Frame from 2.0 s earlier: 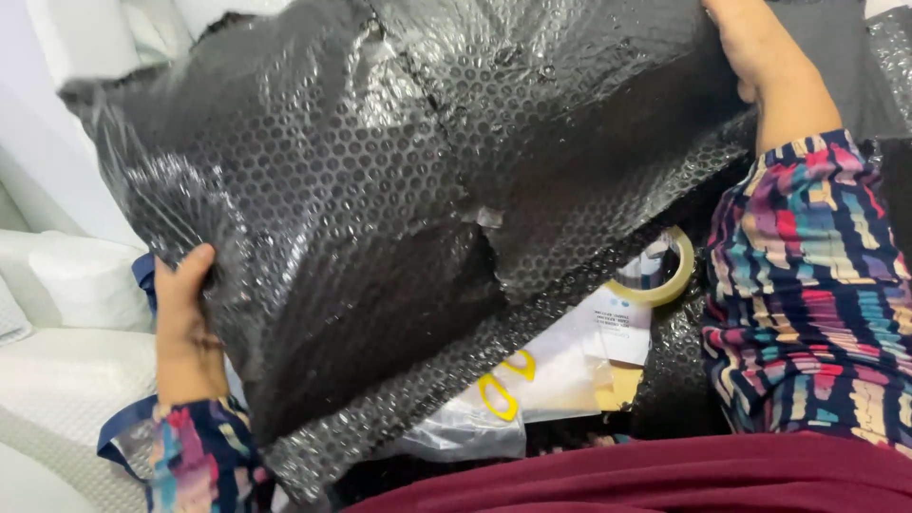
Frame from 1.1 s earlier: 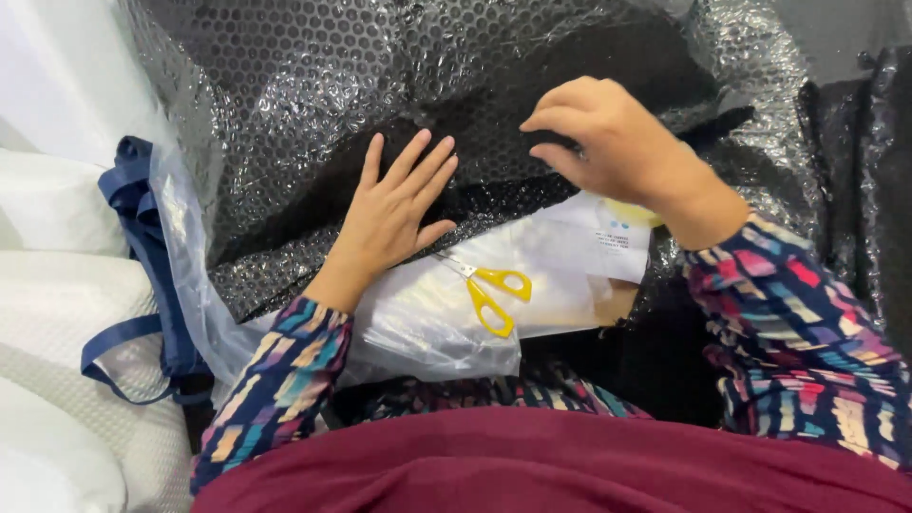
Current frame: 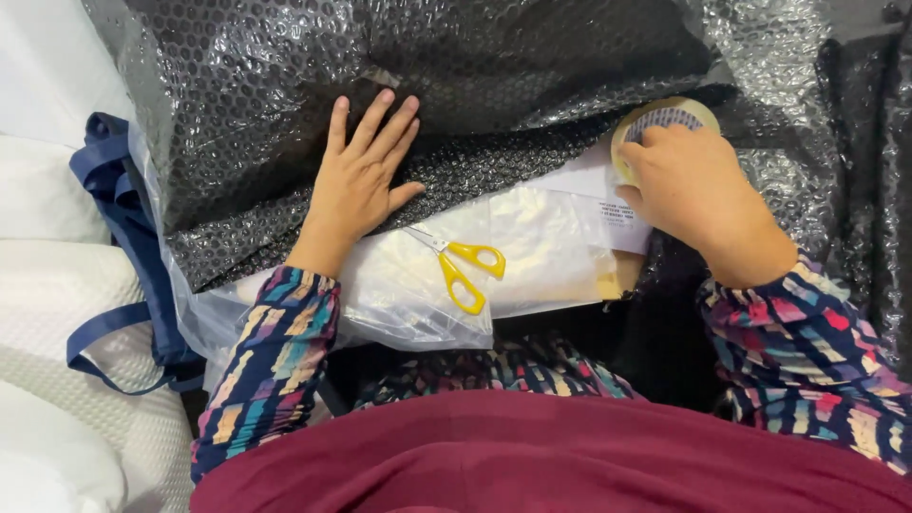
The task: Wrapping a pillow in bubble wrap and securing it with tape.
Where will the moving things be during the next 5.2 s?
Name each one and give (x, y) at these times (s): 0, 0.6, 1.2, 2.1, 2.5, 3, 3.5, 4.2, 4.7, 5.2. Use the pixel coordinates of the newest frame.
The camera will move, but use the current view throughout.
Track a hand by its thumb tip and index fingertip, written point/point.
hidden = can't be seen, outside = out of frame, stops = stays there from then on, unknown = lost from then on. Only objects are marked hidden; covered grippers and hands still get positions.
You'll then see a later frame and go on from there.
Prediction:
roll of clear tape: (664, 140) (677, 139) (677, 139) (677, 139) (677, 139) (677, 139) (677, 139) (685, 136) (624, 184) (511, 151)
left hand: (426, 186)/(413, 113) (450, 189)/(430, 130) (438, 189)/(425, 128) (437, 186)/(427, 142) (433, 175)/(419, 122) (440, 189)/(418, 126) (444, 217)/(428, 142) (439, 192)/(416, 135) (443, 190)/(419, 125) (419, 174)/(416, 138)
right hand: (631, 188)/(639, 165) (483, 153)/(470, 118) (486, 139)/(477, 131) (476, 173)/(463, 117) (473, 168)/(466, 121) (493, 207)/(477, 160) (646, 101)/(650, 81) (692, 127)/(752, 89) (649, 161)/(622, 138) (538, 137)/(542, 119)

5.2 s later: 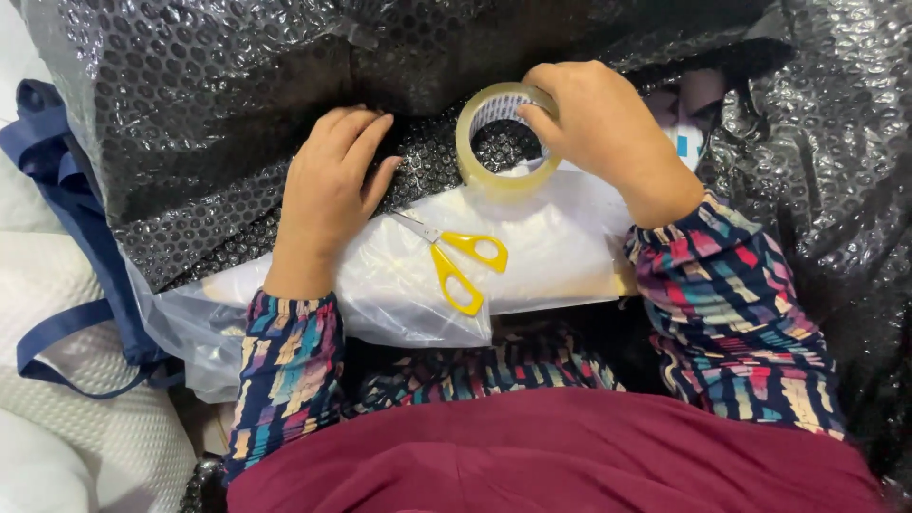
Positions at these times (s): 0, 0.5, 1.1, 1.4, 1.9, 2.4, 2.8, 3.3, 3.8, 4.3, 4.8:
roll of clear tape: (509, 140) (505, 132) (484, 144) (465, 149) (469, 158) (457, 164) (453, 169) (471, 172) (458, 170) stops
left hand: (395, 158)/(389, 116) (396, 165)/(402, 140) (440, 212)/(432, 100) (482, 195)/(456, 127) (480, 189)/(472, 124) (473, 184)/(455, 120) (467, 188)/(471, 130) (474, 189)/(452, 186) (466, 179)/(449, 162) (456, 181)/(426, 148) (455, 171)/(441, 128)
right hand: (531, 113)/(535, 91) (507, 230)/(474, 177) (505, 174)/(486, 98) (505, 165)/(487, 133) (511, 185)/(502, 178) (511, 170)/(491, 159) (501, 179)/(481, 171) (499, 181)/(481, 180) (494, 182)/(476, 163) (497, 168)/(491, 161) (496, 173)/(489, 165)

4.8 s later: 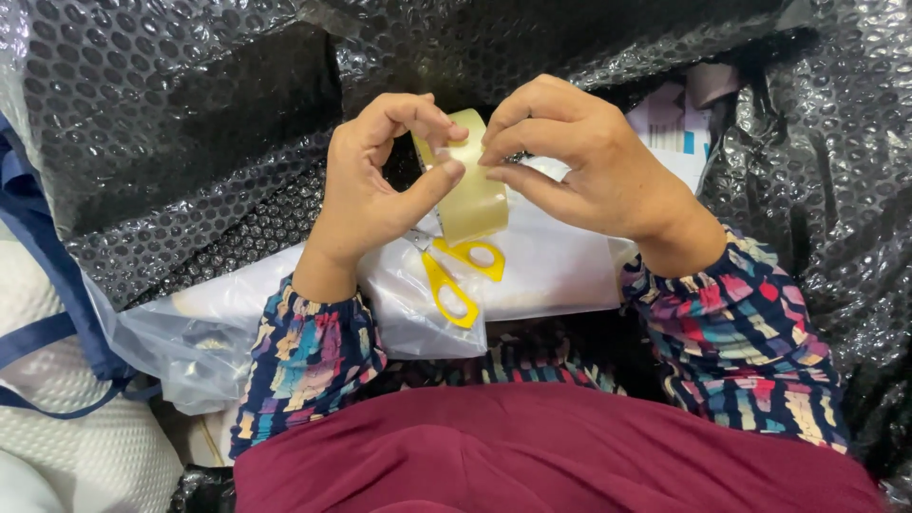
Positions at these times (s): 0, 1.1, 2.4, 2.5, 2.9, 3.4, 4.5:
roll of clear tape: (465, 174) (477, 176) (449, 143) (449, 141) (446, 162) (441, 160) (451, 166)
yellow-handled scissors: (450, 264) (450, 264) (450, 264) (450, 264) (447, 259) (538, 265) (586, 75)
left hand: (456, 170)/(442, 126) (467, 177)/(473, 134) (448, 145)/(441, 110) (446, 143)/(442, 105) (440, 142)/(436, 106) (440, 140)/(431, 94) (454, 165)/(450, 123)
right hand: (497, 172)/(492, 164) (511, 141)/(504, 139) (523, 214)/(526, 212) (495, 288)/(500, 279) (468, 285)/(473, 263) (605, 264)/(599, 262) (568, 173)/(591, 80)

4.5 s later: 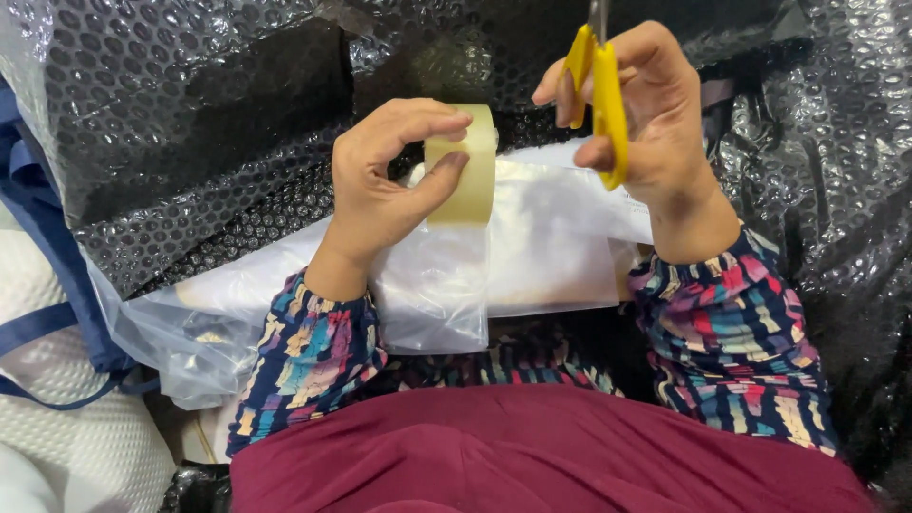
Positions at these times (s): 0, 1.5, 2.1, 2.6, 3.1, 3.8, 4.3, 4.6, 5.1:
roll of clear tape: (460, 165) (469, 173) (472, 176) (474, 174) (477, 187) (452, 174) stops
yellow-handled scissors: (598, 78) (526, 103) (508, 102) (512, 95) (520, 98) (575, 124) (588, 140) (578, 147) (558, 146)
left hand: (462, 164)/(461, 123) (476, 183)/(479, 137) (482, 185)/(481, 133) (480, 186)/(484, 129) (480, 192)/(489, 131) (452, 166)/(453, 111) (451, 161)/(452, 107) stops
right hand: (578, 175)/(604, 84) (534, 158)/(565, 94) (528, 150)/(565, 88) (536, 145)/(572, 83) (552, 148)/(575, 80) (626, 163)/(590, 98) (645, 171)/(608, 114) (631, 182)/(592, 122) (606, 178)/(580, 125)

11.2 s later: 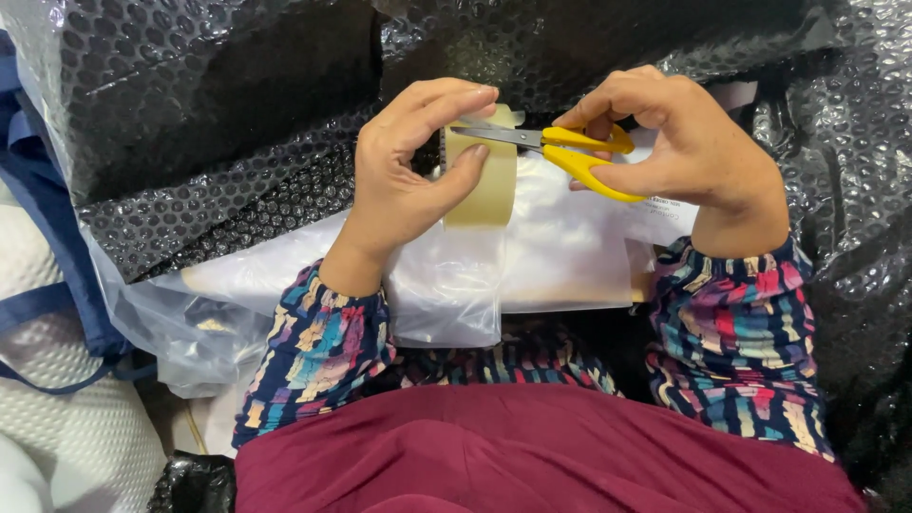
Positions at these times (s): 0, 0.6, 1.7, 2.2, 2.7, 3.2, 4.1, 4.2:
roll of clear tape: (480, 167) (483, 167) (477, 223) (505, 226) (514, 244) (513, 226) stops
yellow-handled scissors: (553, 144) (565, 151) (575, 215) (581, 173) stops
small strip of clear tape: hidden (496, 86) hidden (451, 160) (408, 68) outside (470, 89) (461, 80)
left hand: (481, 159)/(492, 96) (485, 157)/(479, 71) (478, 245)/(442, 173) (474, 228)/(421, 144) (416, 140)/(389, 69) (423, 34)/outside (431, 136)/(483, 86) (432, 128)/(476, 77)
right hand: (595, 175)/(567, 133) (606, 177)/(580, 140) (557, 201)/(565, 179) (518, 174)/(504, 158) (510, 172)/(515, 155) (489, 64)/(466, 40) (487, 61)/(462, 30) (488, 60)/(463, 30)

